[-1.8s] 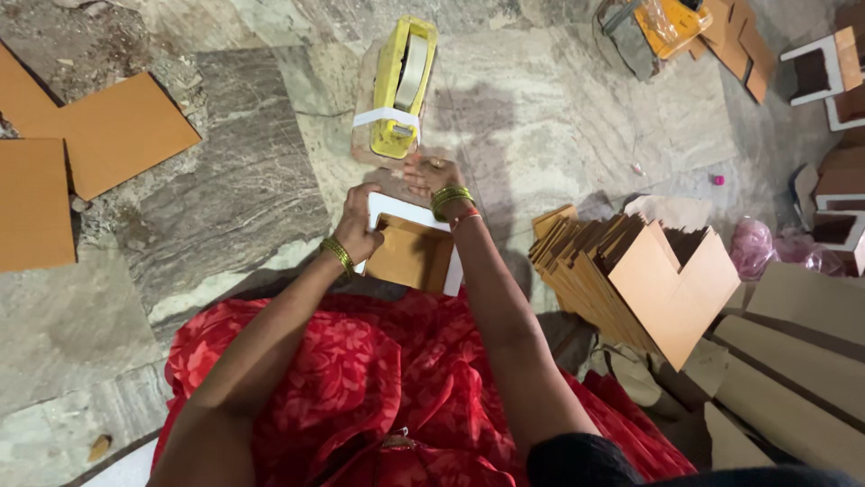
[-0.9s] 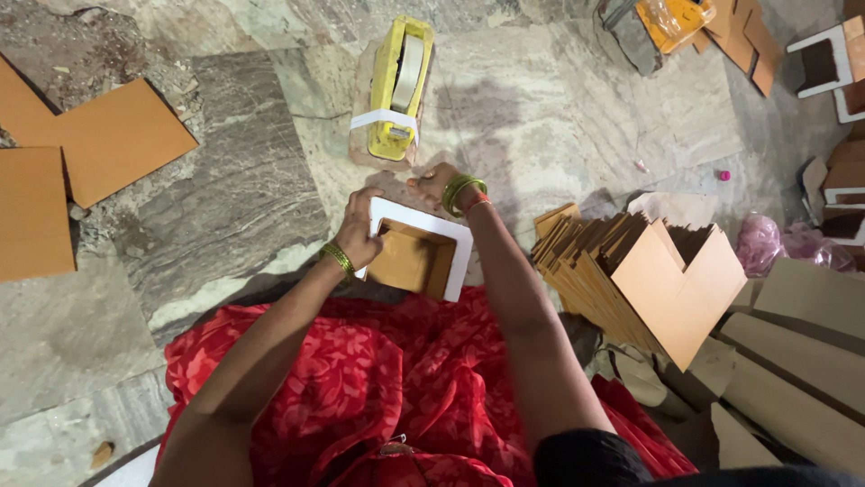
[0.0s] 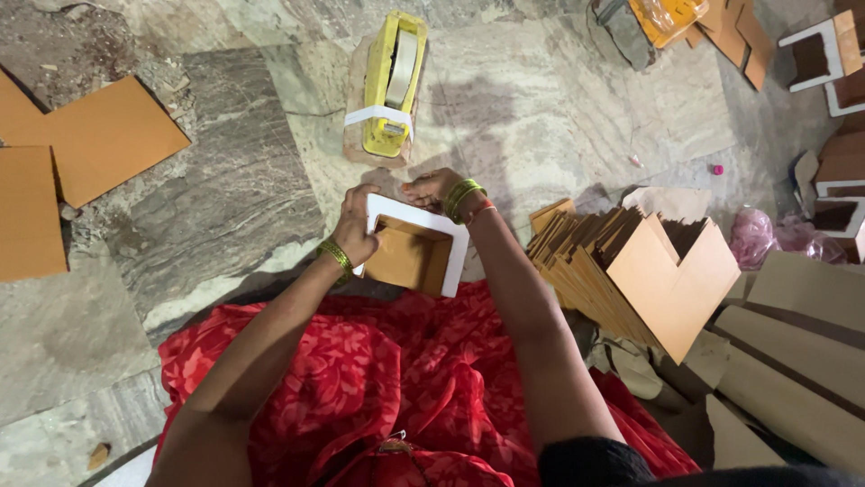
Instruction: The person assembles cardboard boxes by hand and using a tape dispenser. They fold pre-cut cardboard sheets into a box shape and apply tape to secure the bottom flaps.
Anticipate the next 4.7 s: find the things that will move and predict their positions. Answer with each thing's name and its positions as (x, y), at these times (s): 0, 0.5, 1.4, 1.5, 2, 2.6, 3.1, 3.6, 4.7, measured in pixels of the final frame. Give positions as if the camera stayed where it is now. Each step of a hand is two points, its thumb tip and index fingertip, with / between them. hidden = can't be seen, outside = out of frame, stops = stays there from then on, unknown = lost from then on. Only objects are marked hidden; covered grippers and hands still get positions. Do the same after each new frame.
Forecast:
left hand: (375, 234)/(374, 187) (373, 234)/(375, 187) (371, 235)/(372, 187) (369, 232)/(371, 187) (370, 230)/(371, 191) (369, 231)/(353, 180) (390, 200)/(395, 173) (392, 202)/(395, 175) (391, 208)/(384, 182)
right hand: (405, 186)/(408, 191) (412, 186)/(411, 182) (393, 189)/(393, 188) (404, 203)/(394, 200) (404, 189)/(410, 188) (392, 209)/(416, 188) (421, 109)/(421, 115) (412, 218)/(407, 219) (405, 145)/(403, 151)

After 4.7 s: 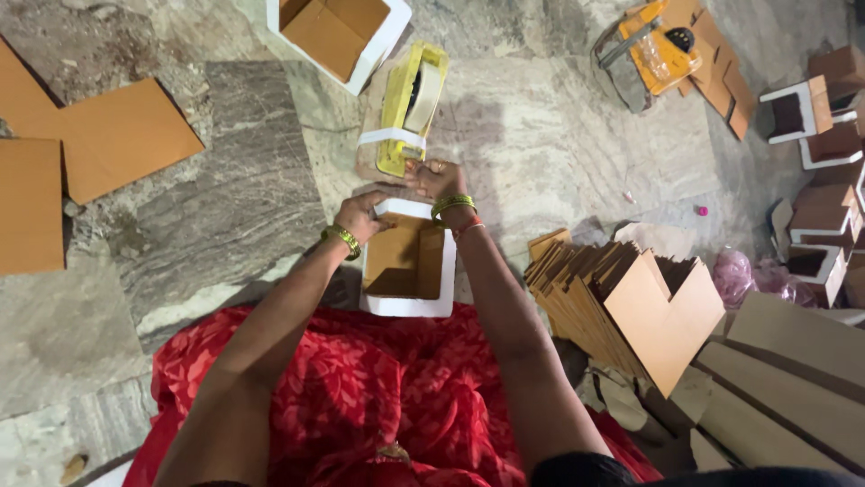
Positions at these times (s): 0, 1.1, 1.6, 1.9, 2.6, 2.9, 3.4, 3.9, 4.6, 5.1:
white foam corner box with brown cardboard lining: (407, 258) (405, 264) (393, 242) (387, 238) (408, 242) (402, 240) (408, 247) stops
left hand: (394, 225)/(390, 199) (388, 235)/(382, 209) (378, 229)/(368, 204) (377, 220)/(372, 202) (394, 223)/(400, 199) (392, 219)/(400, 202) (402, 236)/(395, 204) (386, 225)/(387, 206) (390, 225)/(385, 199) (388, 227)/(392, 212)
right hand: (413, 165)/(410, 170) (399, 196)/(397, 185) (439, 235)/(454, 202) (413, 214)/(411, 177) (420, 132)/(421, 140) (424, 227)/(425, 223) (391, 231)/(393, 225) (422, 177)/(425, 173) (395, 196)/(398, 190) (406, 201)/(404, 194)

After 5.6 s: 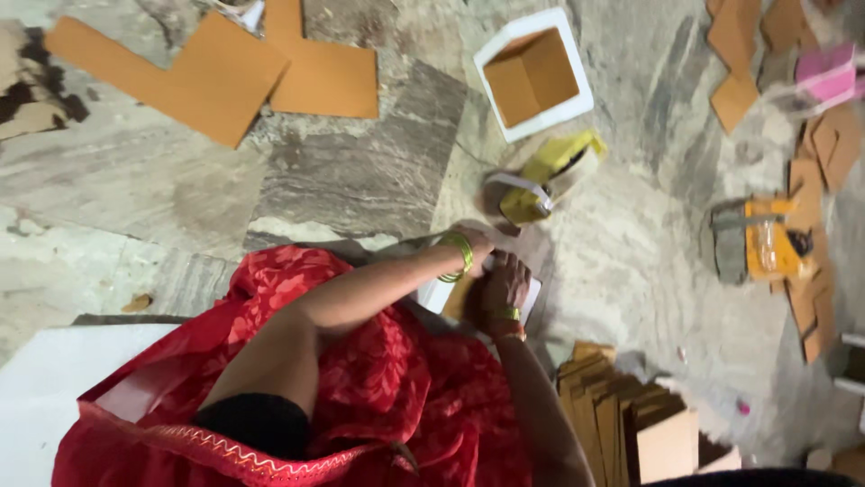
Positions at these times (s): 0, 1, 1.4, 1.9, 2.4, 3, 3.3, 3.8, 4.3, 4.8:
white foam corner box with brown cardboard lining: (476, 291) (461, 275) (460, 278) (572, 324) (547, 351) (543, 355) (555, 353) (573, 351) (480, 322) (480, 313)
L-shaped brown cardboard sheet: (200, 81) (341, 68) (368, 62) (455, 286) (516, 303) (495, 311) (491, 335) (453, 291) (429, 264) (436, 258)
left hand: (485, 258)/(488, 248) (338, 116)/(360, 45) (382, 113)/(375, 14) (423, 281)/(453, 236) (480, 272)/(492, 246) (491, 303)/(516, 267) (494, 326)/(507, 288) (435, 265)/(439, 258) (411, 239)/(414, 235) (417, 239)/(420, 231)
right hand: (490, 268)/(495, 252) (481, 254)/(485, 243) (481, 257)/(484, 247) (599, 331)/(634, 333) (584, 362)/(600, 347) (584, 368)/(600, 357) (586, 363)/(608, 359) (616, 361)/(629, 359) (503, 316)/(519, 299) (511, 307)/(518, 291)

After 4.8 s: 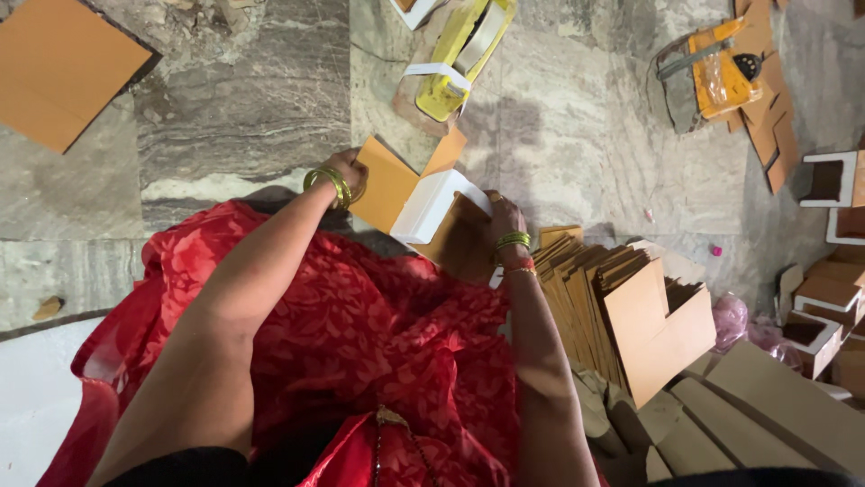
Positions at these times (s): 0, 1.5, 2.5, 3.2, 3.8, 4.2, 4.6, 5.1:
white foam corner box with brown cardboard lining: (450, 227) (461, 227) (468, 241) (461, 232) (450, 180) (447, 176) (456, 179) (451, 185)
L-shaped brown cardboard sheet: (391, 183) (451, 155) (461, 168) (467, 176) hidden hidden hidden hidden
left hand: (365, 167)/(367, 158) (439, 217)/(422, 182) (438, 215)/(442, 178) (434, 219)/(441, 157) (418, 160)/(426, 105) stops
right hand: (479, 213)/(483, 195) (472, 213)/(480, 192) (467, 172)/(468, 154) (449, 203)/(449, 181) (474, 103)/(481, 101) (459, 92)/(461, 89) (443, 172)/(442, 173) (426, 182)/(425, 180)

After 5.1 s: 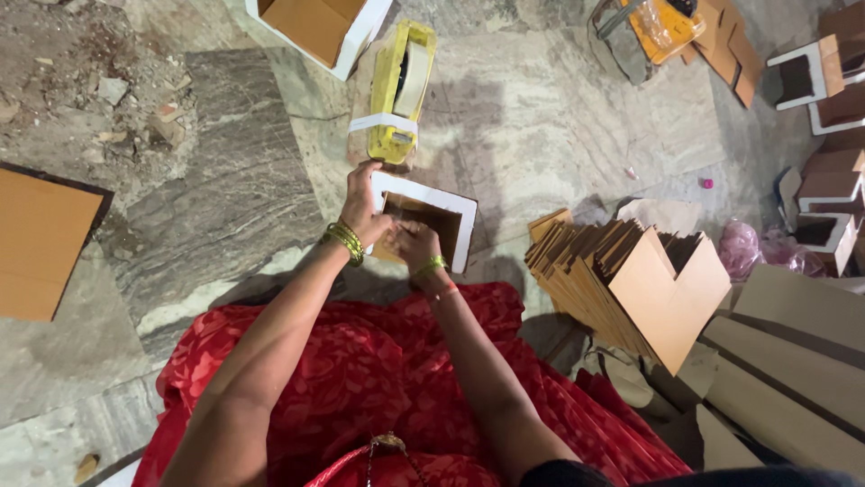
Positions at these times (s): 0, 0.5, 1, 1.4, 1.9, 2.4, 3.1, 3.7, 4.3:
white foam corner box with brown cardboard lining: (420, 226) (419, 227) (413, 227) (406, 234) (406, 244) (402, 256) (404, 258) (408, 254) (411, 249)
left hand: (383, 212)/(375, 162) (382, 217)/(375, 169) (370, 222)/(372, 167) (370, 226)/(367, 169) (370, 239)/(366, 186) (369, 242)/(370, 196) (380, 235)/(385, 184) (392, 216)/(398, 188) (393, 215)/(401, 187)
right hand: (396, 229)/(395, 226) (392, 207)/(393, 209) (436, 182)/(414, 197) (400, 164)/(396, 158) (406, 152)/(395, 154) (388, 196)/(387, 191) (388, 221)/(393, 197) (416, 125)/(418, 132) (405, 242)/(403, 242)

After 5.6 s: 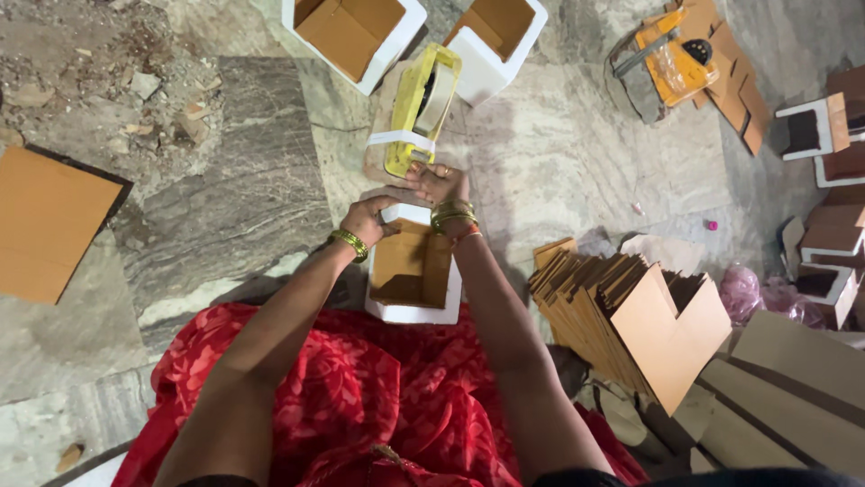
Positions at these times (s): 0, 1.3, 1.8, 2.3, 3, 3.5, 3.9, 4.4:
white foam corner box with brown cardboard lining: (414, 264) (421, 251) (390, 243) (383, 242) stops
right hand: (418, 170)/(415, 168) (441, 213)/(444, 191) (441, 264)/(454, 196) (434, 167)/(435, 160) (418, 249)/(413, 249) (393, 240)/(389, 242) (384, 242)/(384, 237) (414, 167)/(411, 169)

